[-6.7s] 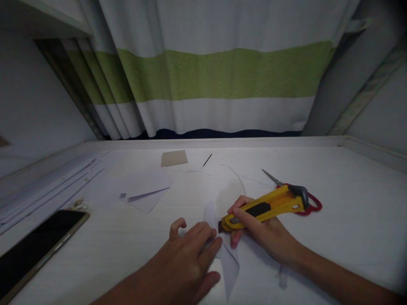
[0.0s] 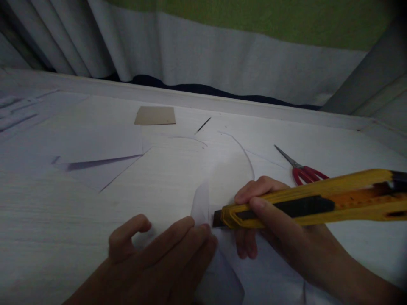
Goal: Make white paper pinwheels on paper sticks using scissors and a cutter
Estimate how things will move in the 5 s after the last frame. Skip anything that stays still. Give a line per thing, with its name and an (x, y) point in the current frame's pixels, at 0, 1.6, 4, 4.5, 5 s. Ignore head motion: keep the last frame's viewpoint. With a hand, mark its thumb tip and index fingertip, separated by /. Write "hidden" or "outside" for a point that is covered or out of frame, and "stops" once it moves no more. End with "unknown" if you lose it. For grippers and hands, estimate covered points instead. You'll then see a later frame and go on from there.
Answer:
yellow utility cutter: (315, 203) (269, 219) (266, 184) stops
white paper pinwheel: (209, 237) hidden hidden hidden outside
right hand: (250, 198)/(240, 202) (318, 232)/(271, 227) outside outside outside

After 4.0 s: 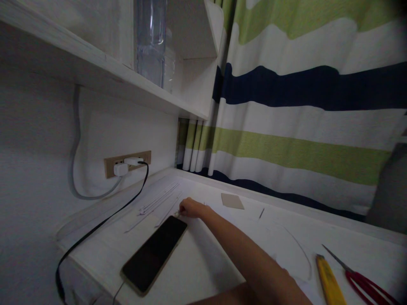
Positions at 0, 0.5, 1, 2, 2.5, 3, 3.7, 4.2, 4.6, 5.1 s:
white paper pinwheel: hidden hidden (301, 299) (311, 296) (312, 299) (311, 298) (307, 296) (303, 295) (308, 298) (306, 296)
right hand: (180, 215)/(178, 211) (188, 213)/(183, 206) (232, 200)/(226, 202) (313, 286)/(305, 289) (315, 293)/(305, 294) (312, 288)/(303, 288) (313, 291)/(303, 291) (313, 292)/(304, 292) (316, 293)/(309, 296) (316, 295)/(308, 296)

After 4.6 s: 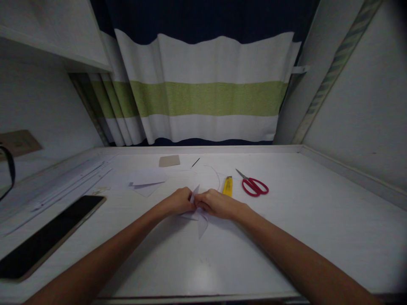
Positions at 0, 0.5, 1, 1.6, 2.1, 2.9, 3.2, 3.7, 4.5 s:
white paper pinwheel: (197, 211) (197, 210) (197, 208) (198, 189) (197, 185) (196, 181) stops
left hand: (194, 207)/(191, 210) (194, 208)/(192, 208) (196, 207)/(195, 208) (200, 192)/(200, 194) (199, 187)/(197, 190) (196, 184)/(192, 189) stops
right hand: (203, 205)/(199, 209) (203, 206)/(198, 210) (203, 205)/(199, 208) (205, 194)/(201, 195) (204, 193)/(199, 194) (200, 189)/(200, 190) stops

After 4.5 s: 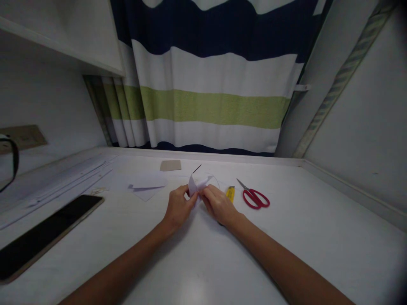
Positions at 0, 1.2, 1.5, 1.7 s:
white paper pinwheel: (198, 188) (213, 183) stops
left hand: (198, 192)/(195, 196) (113, 168)/(111, 165) unknown
right hand: (203, 197)/(201, 199) (215, 187)/(215, 187) (217, 184)/(215, 184) (216, 184)/(213, 184)

